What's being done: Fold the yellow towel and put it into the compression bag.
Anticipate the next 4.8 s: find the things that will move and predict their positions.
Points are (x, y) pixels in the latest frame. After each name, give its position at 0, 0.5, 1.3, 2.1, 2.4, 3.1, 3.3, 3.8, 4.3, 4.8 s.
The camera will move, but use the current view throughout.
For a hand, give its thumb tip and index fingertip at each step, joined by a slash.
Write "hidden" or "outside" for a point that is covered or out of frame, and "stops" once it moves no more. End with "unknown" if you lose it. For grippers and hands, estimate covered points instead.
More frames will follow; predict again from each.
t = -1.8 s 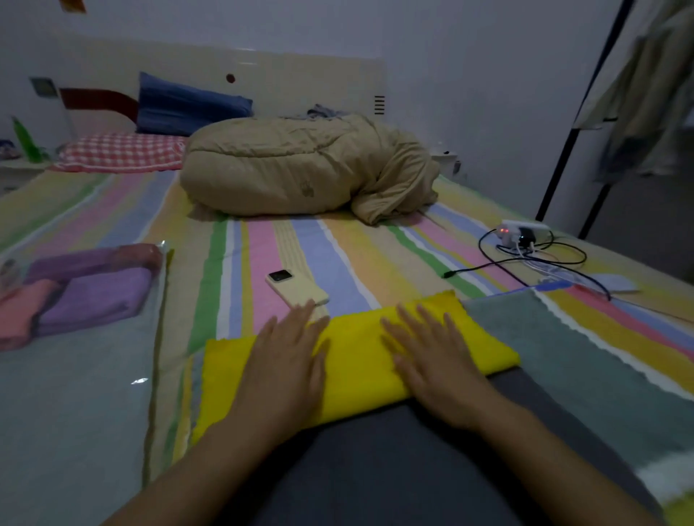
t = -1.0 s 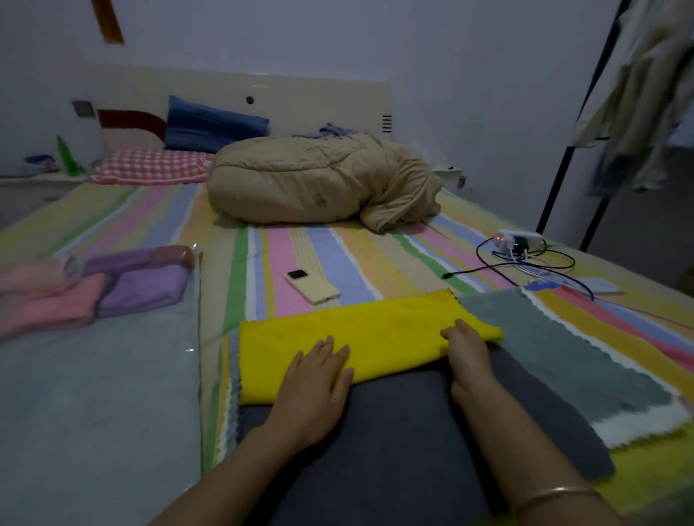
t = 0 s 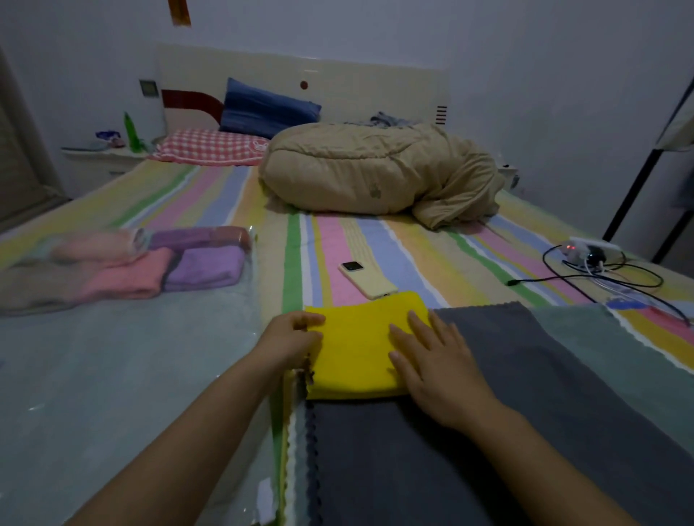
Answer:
yellow and grey towel: (365, 347) (378, 350) (377, 350) (337, 345) (345, 355) (101, 494) (61, 500) (39, 479) (105, 472) outside
left hand: (317, 333)/(326, 318) (375, 347)/(363, 311) (373, 356)/(360, 315) (319, 318)/(307, 312) (320, 332)/(307, 312) (54, 440)/(64, 435) (35, 462)/(34, 446) outside outside outside
right hand: (401, 354)/(387, 319) (429, 372)/(431, 322) (416, 379)/(430, 369) (337, 398)/(318, 367) (335, 333)/(364, 328) (99, 451)/(130, 423) (78, 471)/(79, 452) (61, 504)/(87, 463) outside/(154, 476) outside

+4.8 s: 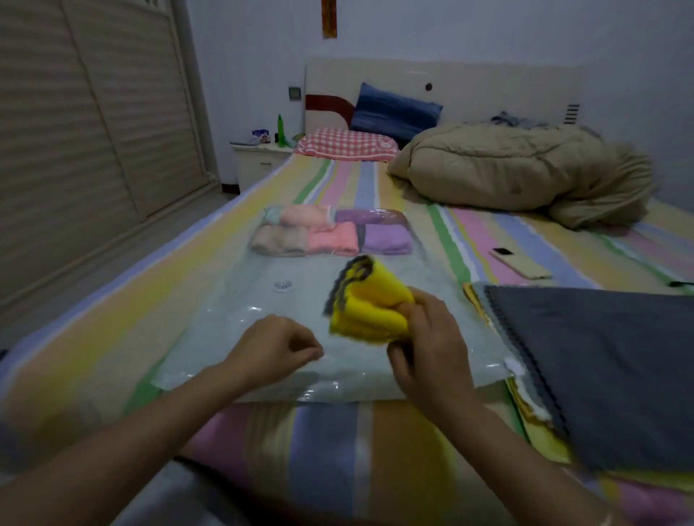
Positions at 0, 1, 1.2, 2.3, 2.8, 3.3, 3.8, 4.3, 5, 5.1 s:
yellow and grey towel: (374, 304) (360, 239) (349, 222) (356, 216) stops
yellow and grey towel: (607, 363) (607, 363) (607, 363) (607, 363) (607, 363) (679, 370) outside (665, 362) (580, 332) (580, 334)
clear plastic compression bag: (331, 298) (337, 292) (342, 287) (305, 306) stops
left hand: (318, 353)/(319, 353) (311, 199)/(313, 198) (323, 210)/(316, 217) (322, 236)/(318, 234) (320, 276)/(315, 265) (426, 377)/(424, 348) (618, 470)/(598, 410) (540, 316)/(537, 341) (487, 282)/(483, 295) (488, 286)/(484, 297)
right hand: (396, 338)/(396, 310) (369, 257)/(372, 252) (357, 229)/(361, 224) (347, 223)/(346, 219) (358, 310)/(365, 304) (578, 409)/(563, 404) (643, 416)/(641, 426) outside (639, 286)/(640, 287) (635, 294)/(638, 285)

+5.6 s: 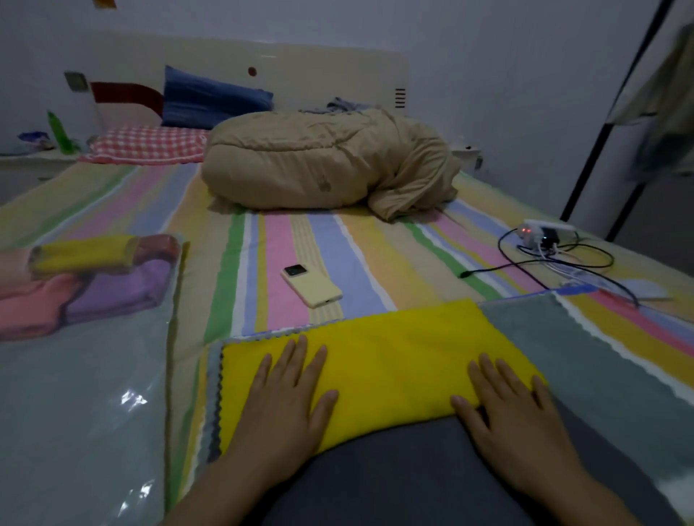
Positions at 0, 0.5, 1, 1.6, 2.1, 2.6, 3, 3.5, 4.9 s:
yellow and grey towel: (374, 371) (374, 368) (311, 382) (300, 387) (289, 385) (253, 383) (253, 400) (239, 510) outside
left hand: (335, 388)/(324, 345) (351, 421)/(323, 344) (238, 357)/(246, 375) (222, 361)/(209, 322) (285, 360)/(309, 349) (246, 368)/(224, 325) (241, 369)/(214, 339) (224, 443)/(202, 384) outside
right hand: (453, 388)/(469, 347) (485, 367)/(502, 339) (262, 513)/(256, 462) (349, 371)/(382, 336) (305, 396)/(307, 374) (189, 462)/(196, 397) (242, 407)/(263, 396) outside/(249, 487) outside

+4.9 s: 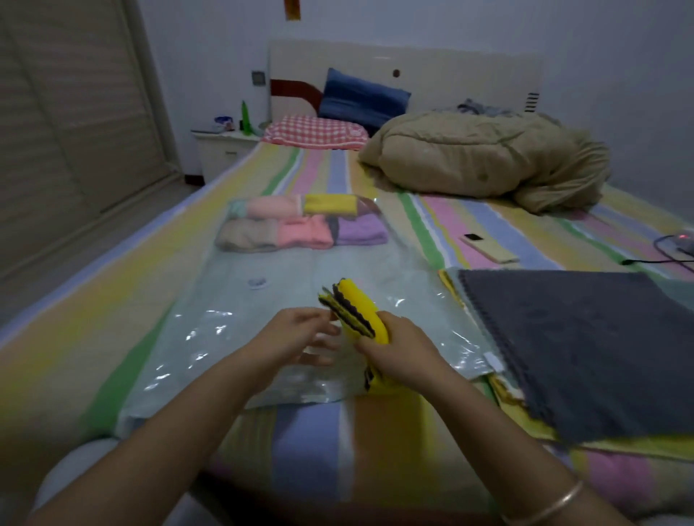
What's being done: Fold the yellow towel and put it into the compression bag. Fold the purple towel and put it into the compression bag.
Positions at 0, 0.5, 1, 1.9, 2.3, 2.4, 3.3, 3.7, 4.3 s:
yellow and grey towel: (360, 322) (360, 334) (317, 375) (264, 223) (255, 226) (253, 227) (241, 229) stops
golden yellow and grey towel: (591, 347) (591, 347) (591, 347) (591, 347) (591, 347) (591, 347) (591, 347) (610, 348) (606, 345)
clear plastic compression bag: (306, 293) (311, 292) (313, 292) (335, 278) (318, 274) (321, 274) (307, 295) stops
left hand: (335, 316)/(345, 322) (290, 402)/(295, 377) (270, 321)/(275, 336) (225, 234)/(216, 224) (217, 238)/(216, 225) (217, 244)/(215, 231) (324, 256)/(336, 241) (538, 344)/(547, 340) (585, 439)/(581, 381)
right hand: (353, 337)/(365, 319) (363, 347)/(364, 319) (348, 405)/(315, 364) (240, 230)/(258, 231) unknown

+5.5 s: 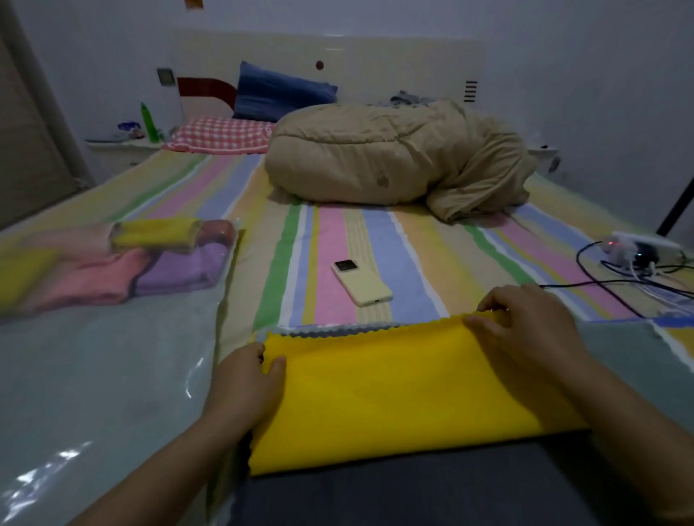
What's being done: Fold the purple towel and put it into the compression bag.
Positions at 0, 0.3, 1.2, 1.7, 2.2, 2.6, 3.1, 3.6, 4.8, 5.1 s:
golden yellow and grey towel: (401, 390) (402, 396) (420, 389) (413, 384) (358, 385) (333, 389) (360, 385) (361, 388) (339, 462) (331, 436)
left hand: (278, 348)/(268, 367) (287, 348)/(273, 373) (393, 401)/(367, 346) (365, 381)/(358, 356) (297, 366)/(302, 380) (286, 390)/(278, 359) (341, 361)/(343, 308) (358, 382)/(364, 351) (273, 436)/(301, 428) (266, 460)/(300, 435)
right hand: (466, 314)/(480, 313) (494, 317)/(502, 320) (549, 419)/(557, 390) (534, 397)/(549, 359) (316, 512)/(329, 485) (350, 416)/(354, 366) (415, 368)/(426, 348) (375, 408)/(402, 373) (363, 471)/(333, 437) (282, 502)/(346, 427)

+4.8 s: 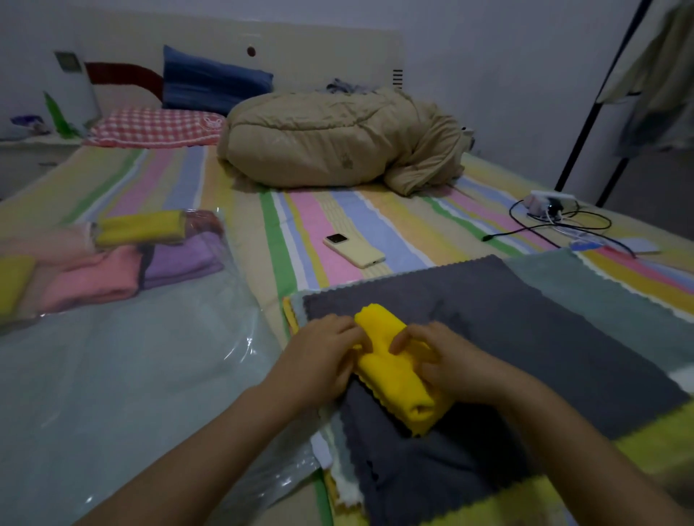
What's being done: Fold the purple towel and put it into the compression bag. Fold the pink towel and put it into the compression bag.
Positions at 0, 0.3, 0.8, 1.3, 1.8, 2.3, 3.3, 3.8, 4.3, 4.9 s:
golden yellow and grey towel: (398, 367) (385, 356) (383, 407) (128, 439) (39, 520) outside (32, 280) (44, 285) (35, 290) outside
clear plastic compression bag: (125, 363) (125, 363) (125, 363) (125, 363) (125, 358) (110, 364) (149, 348) (123, 343) (89, 384) (89, 384)
left hand: (350, 356)/(365, 349) (345, 376)/(362, 358) (335, 390)/(344, 362) outside/(2, 494) outside outside outside outside outside (323, 383)/(324, 336)
right hand: (420, 365)/(392, 349) (366, 401)/(395, 344) (365, 420)/(375, 382) (138, 473)/(170, 414) outside/(84, 513) outside outside/(59, 282) (24, 265)/(64, 283) (17, 332)/(64, 313) (332, 482)/(331, 503)

